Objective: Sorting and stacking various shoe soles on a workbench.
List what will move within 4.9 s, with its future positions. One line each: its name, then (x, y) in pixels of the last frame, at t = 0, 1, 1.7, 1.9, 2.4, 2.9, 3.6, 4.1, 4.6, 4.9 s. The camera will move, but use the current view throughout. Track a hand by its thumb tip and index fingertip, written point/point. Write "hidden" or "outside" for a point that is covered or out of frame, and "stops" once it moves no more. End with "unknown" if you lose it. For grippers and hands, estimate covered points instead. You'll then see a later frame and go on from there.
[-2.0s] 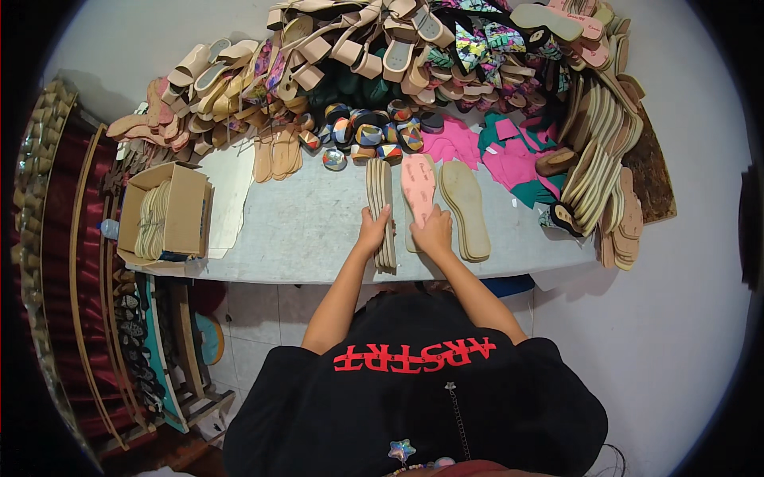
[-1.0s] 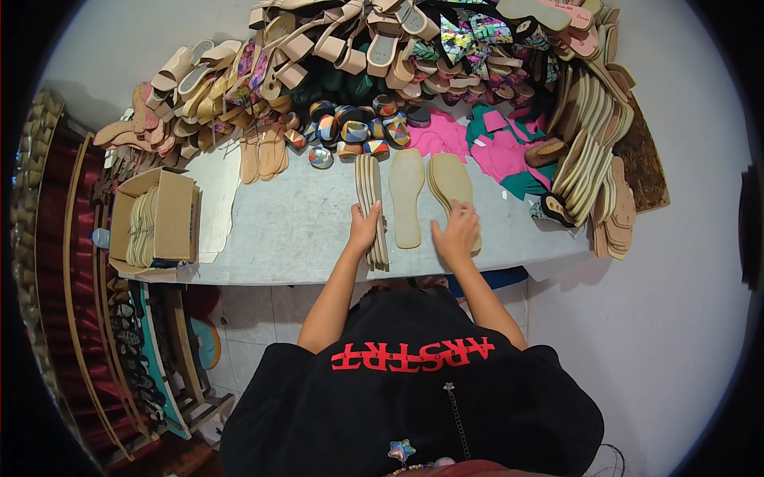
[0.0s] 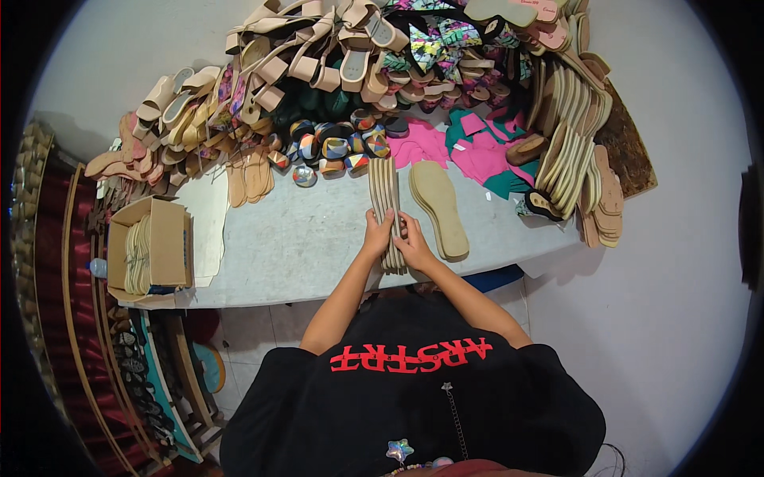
small bunch of beige and pink soles: (504, 11) (504, 11) (496, 13) (495, 13) outside (494, 8) (489, 6) (452, 103) (449, 167) (452, 188)
right hand: (394, 241)/(399, 214) (512, 43)/outside (520, 23)/(507, 0) (521, 23)/(513, 6) (514, 3)/outside (523, 15)/(523, 10) (500, 41)/(489, 34) (455, 143)/(449, 136) (447, 202)/(469, 185) (447, 223)/(474, 208)

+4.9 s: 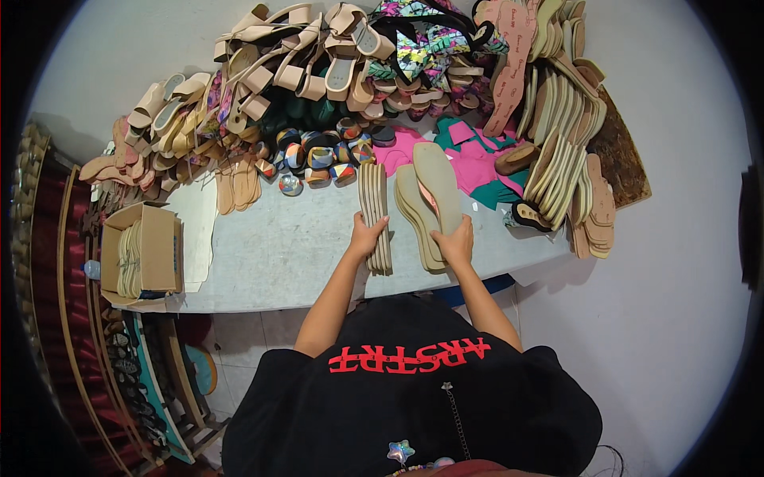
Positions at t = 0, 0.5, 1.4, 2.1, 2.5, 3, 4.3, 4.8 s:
small bunch of beige and pink soles: (439, 197) (432, 205) (436, 208) (400, 191) (402, 188) (428, 215) (429, 230) (429, 230)
few pink-backed printed soles: (509, 81) (509, 81) (509, 81) (509, 81) (509, 81) (509, 81) (513, 49) (526, 47)
left hand: (387, 217)/(367, 213) (388, 217)/(369, 213) (380, 219)/(367, 215) (360, 230)/(363, 222) (370, 233)/(374, 224) (380, 228)/(365, 216) (387, 235)/(365, 224) (390, 231)/(367, 221)
right hand: (433, 232)/(461, 217) (436, 239)/(459, 222) (423, 235)/(417, 227) (378, 245)/(393, 224) (383, 238)/(394, 220) (428, 243)/(451, 216) (484, 95)/(528, 89) (501, 85)/(531, 81)

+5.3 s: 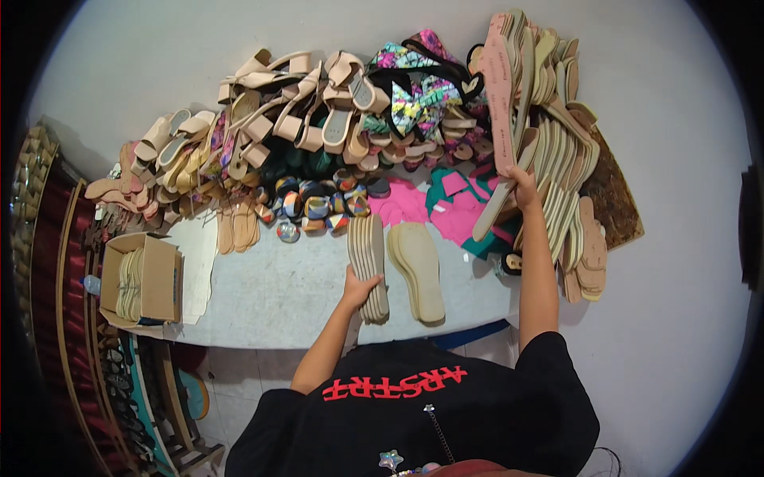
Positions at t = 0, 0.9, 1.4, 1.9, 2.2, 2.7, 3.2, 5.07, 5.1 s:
edge-aligned stack of beige soles: (368, 267) (371, 287) (362, 288) (361, 289) (361, 288) (360, 287) (357, 270) stops
few pink-backed printed soles: (501, 119) (392, 271) (392, 265) (395, 271) (399, 267) (385, 265) (404, 251) (428, 260) (426, 259)
right hand: (512, 165)/(506, 169) (431, 285)/(449, 243) (449, 250)/(465, 240) (468, 224)/(440, 228) (436, 222)/(435, 217) (387, 273)/(403, 225) (422, 263)/(436, 221) (441, 258)/(455, 240) (439, 257)/(447, 240)

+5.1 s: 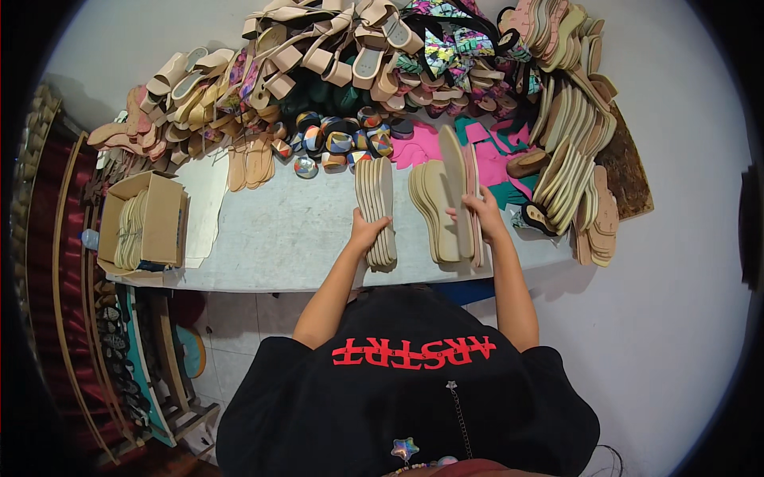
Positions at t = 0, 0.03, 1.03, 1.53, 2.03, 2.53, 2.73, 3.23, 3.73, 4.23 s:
few pink-backed printed soles: (461, 193) (460, 191) (400, 207) (412, 213) (460, 196) (452, 203) (434, 204) (398, 210) hidden hidden
right hand: (464, 202)/(478, 186) (463, 199)/(470, 185) (389, 214)/(408, 192) (412, 209)/(416, 202) (463, 190)/(453, 195) (452, 198)/(459, 191) (437, 197)/(439, 194) (396, 202)/(396, 199) (392, 210)/(402, 203) (397, 217)/(401, 208)

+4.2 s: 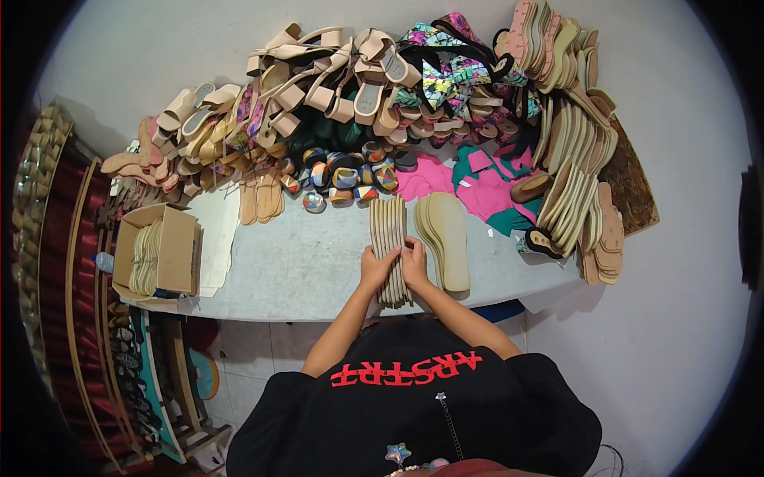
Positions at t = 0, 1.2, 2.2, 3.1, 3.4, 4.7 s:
thick bundle of pink and beige soles: (530, 38) (530, 38) (528, 33) (575, 13) (587, 77) (503, 192)
left hand: (395, 251)/(379, 248) (405, 244)/(370, 216) (405, 247)/(370, 220) (405, 246)/(370, 220) (405, 244)/(370, 217) (407, 241)/(372, 213)
right hand: (403, 248)/(407, 240) (532, 83)/(536, 78) (516, 50)/(552, 54) (563, 30)/(593, 40) (585, 96)/(596, 91) (489, 229)/(499, 213)

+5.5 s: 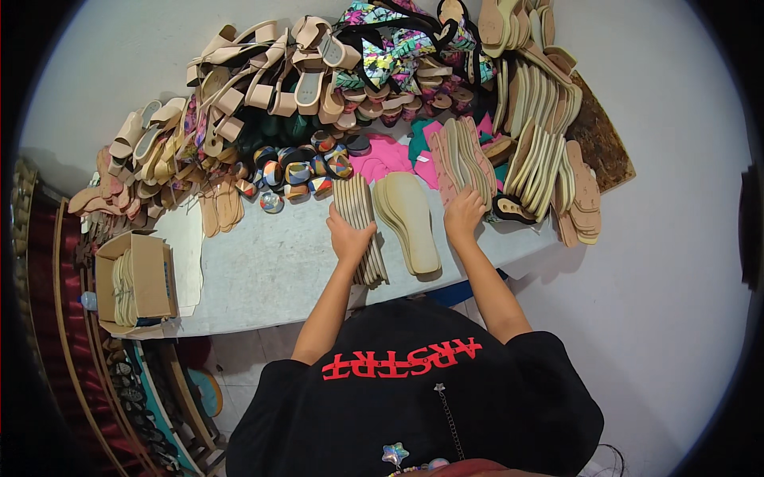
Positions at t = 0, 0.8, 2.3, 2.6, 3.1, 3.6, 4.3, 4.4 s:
edge-aligned stack of beige soles: (358, 227) (358, 227) (343, 234) stops
small stack of pink printed soles: hidden hidden (409, 218) (381, 236) (371, 239) (384, 233) (417, 202) (416, 204)
left hand: (372, 225)/(331, 204) (372, 225)/(332, 204) (355, 250)/(337, 206) stops
right hand: (462, 199)/(467, 188) (451, 198)/(463, 184) (427, 194)/(424, 187) (393, 208)/(378, 204) (359, 246)/(381, 226) (388, 232)/(373, 222) (407, 222)/(434, 196) (408, 227)/(433, 201)

